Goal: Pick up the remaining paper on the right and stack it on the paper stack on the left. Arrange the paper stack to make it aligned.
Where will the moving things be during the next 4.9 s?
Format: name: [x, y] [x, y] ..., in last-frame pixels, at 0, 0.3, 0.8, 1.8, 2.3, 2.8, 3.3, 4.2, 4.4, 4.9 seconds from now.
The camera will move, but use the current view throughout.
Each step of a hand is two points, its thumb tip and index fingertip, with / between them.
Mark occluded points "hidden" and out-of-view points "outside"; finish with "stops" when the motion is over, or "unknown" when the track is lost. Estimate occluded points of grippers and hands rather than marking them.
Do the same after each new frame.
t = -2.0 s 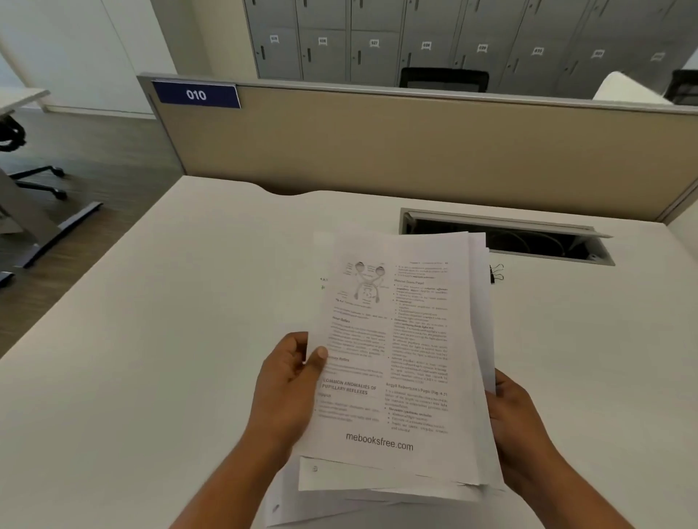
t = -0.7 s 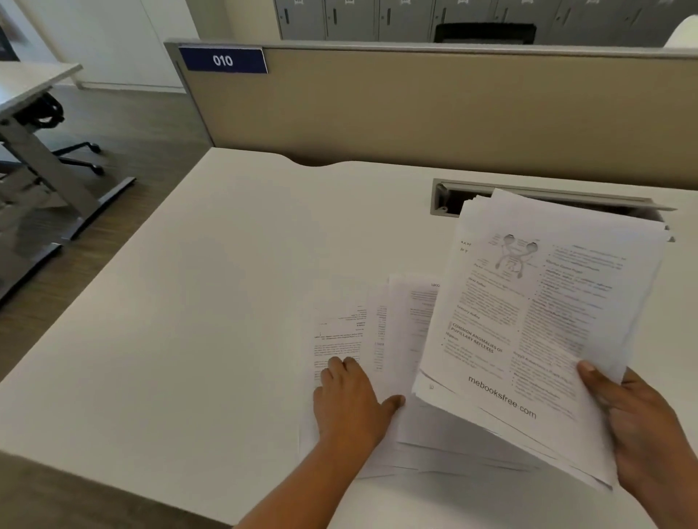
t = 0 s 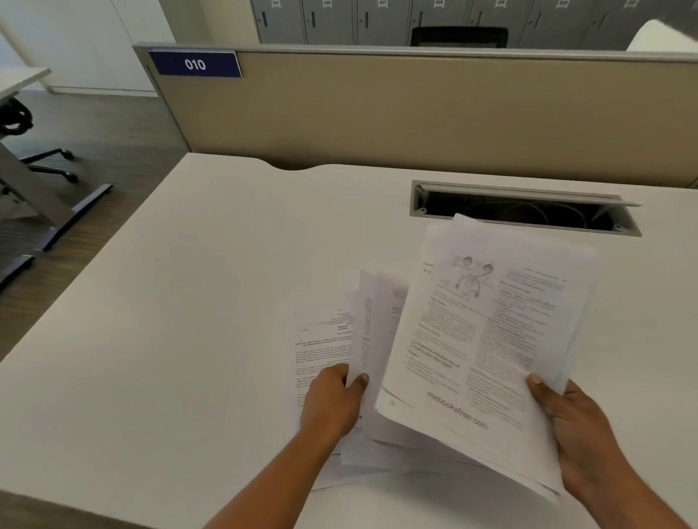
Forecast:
stack of printed papers: [487, 351] [451, 367] [451, 375] [440, 379] [439, 361] [414, 352] [432, 312] [465, 279] [467, 282] [462, 288]
printed sheets with eye illustration: [325, 365] [313, 355] [312, 382] [285, 372] [243, 328] [397, 346] hidden hidden hidden hidden
left hand: [362, 370]/[366, 372] [338, 371]/[340, 369] [302, 380]/[283, 368] [234, 344]/[241, 342] [163, 313]/[168, 312] [328, 317]/[315, 308] [378, 320]/[380, 297] [422, 280]/[402, 259] [413, 240]/[406, 236] [415, 247]/[409, 239]
right hand: [524, 379]/[516, 366] [491, 384]/[484, 375] [490, 389]/[485, 384] [482, 387]/[477, 381] [481, 371]/[473, 368] [465, 363]/[457, 358] [487, 330]/[475, 303] [489, 297]/[498, 252] [489, 305]/[505, 258] [482, 309]/[495, 271]

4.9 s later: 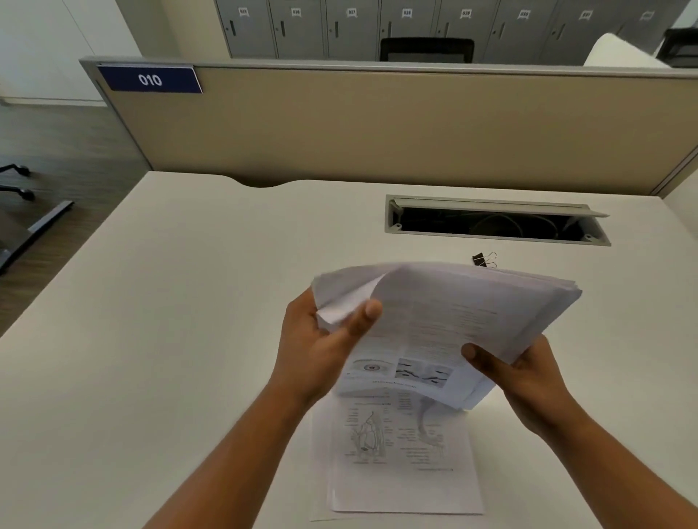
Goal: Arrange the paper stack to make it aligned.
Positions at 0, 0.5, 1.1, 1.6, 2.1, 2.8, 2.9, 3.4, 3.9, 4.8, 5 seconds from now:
stack of printed papers: [436, 330] [440, 330] [478, 383] [501, 403] [460, 418] [467, 416] [474, 416] [537, 402] [492, 398] [425, 393] [472, 392]
printed sheets with anatomical diagrams: [401, 447] [401, 447] [401, 447] [363, 404] [359, 382] [362, 373] [359, 369] [323, 342] [395, 363] hidden hidden
left hand: [381, 296]/[378, 278] [372, 346]/[374, 323] [343, 343]/[352, 353] [356, 426]/[307, 397] [364, 416]/[318, 392] [324, 374]/[336, 381] [316, 372]/[324, 377] [274, 358]/[271, 350] [313, 357]/[329, 353] [377, 385]/[370, 362] [339, 359]/[342, 381]
right hand: [459, 346]/[470, 308] [454, 365]/[452, 326] [504, 402]/[499, 394] [524, 433]/[518, 415] [487, 435]/[482, 417] [491, 434]/[486, 418] [497, 432]/[493, 418] [552, 436]/[557, 426] [477, 403]/[472, 388] [477, 384]/[462, 369] [519, 400]/[503, 387]

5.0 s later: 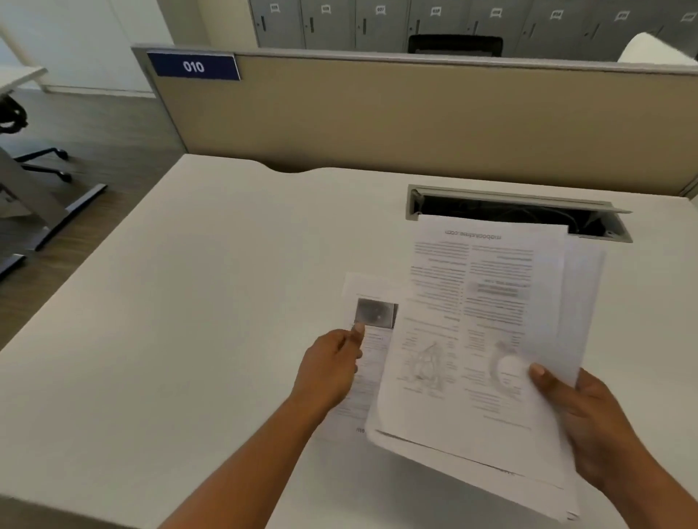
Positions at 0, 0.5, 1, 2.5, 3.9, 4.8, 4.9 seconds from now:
stack of printed papers: [485, 360] [523, 370] [519, 377] [443, 297] [457, 272] [461, 285] [463, 281]
printed sheet with two dark photos: [369, 360] [374, 355] [306, 325] hidden hidden hidden hidden
left hand: [361, 323]/[362, 346] [359, 374]/[321, 354] [243, 325]/[256, 325] [399, 312]/[395, 297] [418, 228]/[409, 204] [413, 299]/[415, 270] [418, 299]/[417, 271]
right hand: [530, 368]/[515, 357] [566, 391]/[550, 377] [569, 398]/[552, 385] [480, 315]/[473, 305] [575, 224]/[504, 226] [465, 307]/[475, 274] [466, 306]/[474, 275]

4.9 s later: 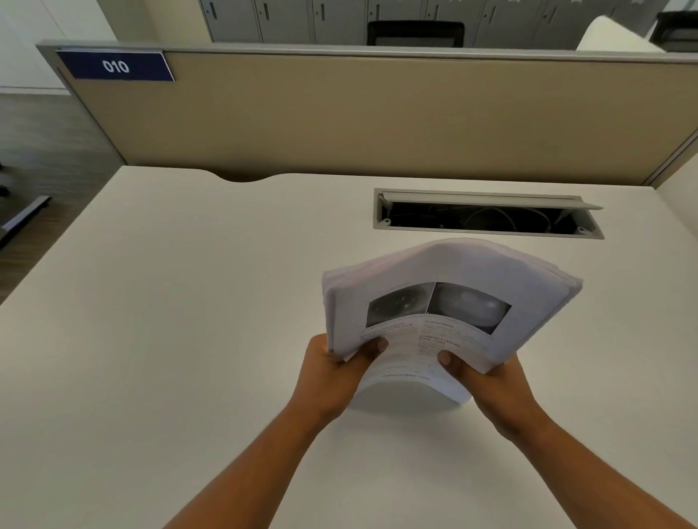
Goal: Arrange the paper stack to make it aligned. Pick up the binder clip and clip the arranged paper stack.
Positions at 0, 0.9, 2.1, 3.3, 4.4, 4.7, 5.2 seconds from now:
stack of printed papers: [434, 319] [436, 333] [434, 311] [400, 360] [379, 363] stops
black binder clip: hidden [470, 255] [470, 255] [470, 255] [419, 270] [404, 314] [401, 300]
left hand: [386, 339]/[382, 307] [394, 308]/[388, 277] [382, 318]/[376, 286] [349, 288]/[354, 287] [343, 292]/[353, 281] [342, 292]/[350, 285] [342, 292]/[350, 287]
right hand: [438, 352]/[446, 313] [468, 339]/[476, 301] [449, 348]/[455, 313] [425, 358]/[421, 350] [429, 270]/[427, 249] [414, 313]/[410, 302] [409, 305]/[416, 302]

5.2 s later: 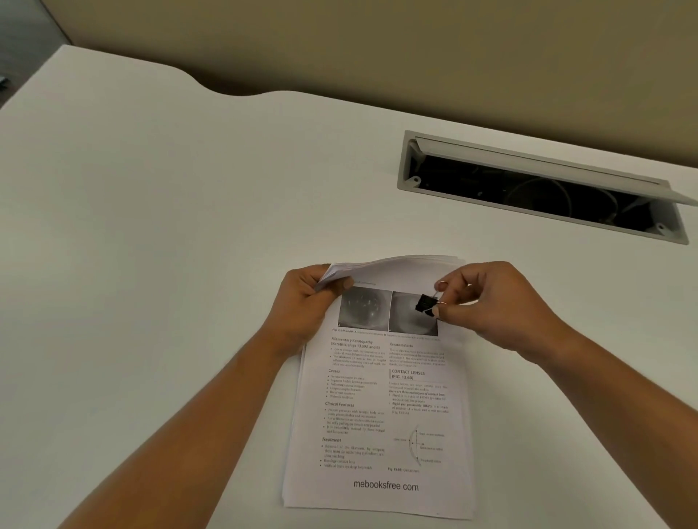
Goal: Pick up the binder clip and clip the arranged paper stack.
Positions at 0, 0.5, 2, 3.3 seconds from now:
stack of printed papers: [382, 384] [383, 385] [385, 384] [326, 227]
black binder clip: [428, 304] [392, 286] [368, 259] [300, 113]
left hand: [348, 277]/[360, 275] [348, 278]/[360, 277] [346, 279]/[353, 292] [270, 206]/[264, 197]
right hand: [436, 311]/[447, 310] [397, 305]/[404, 272] [382, 264]/[391, 199] [377, 226]/[377, 224]

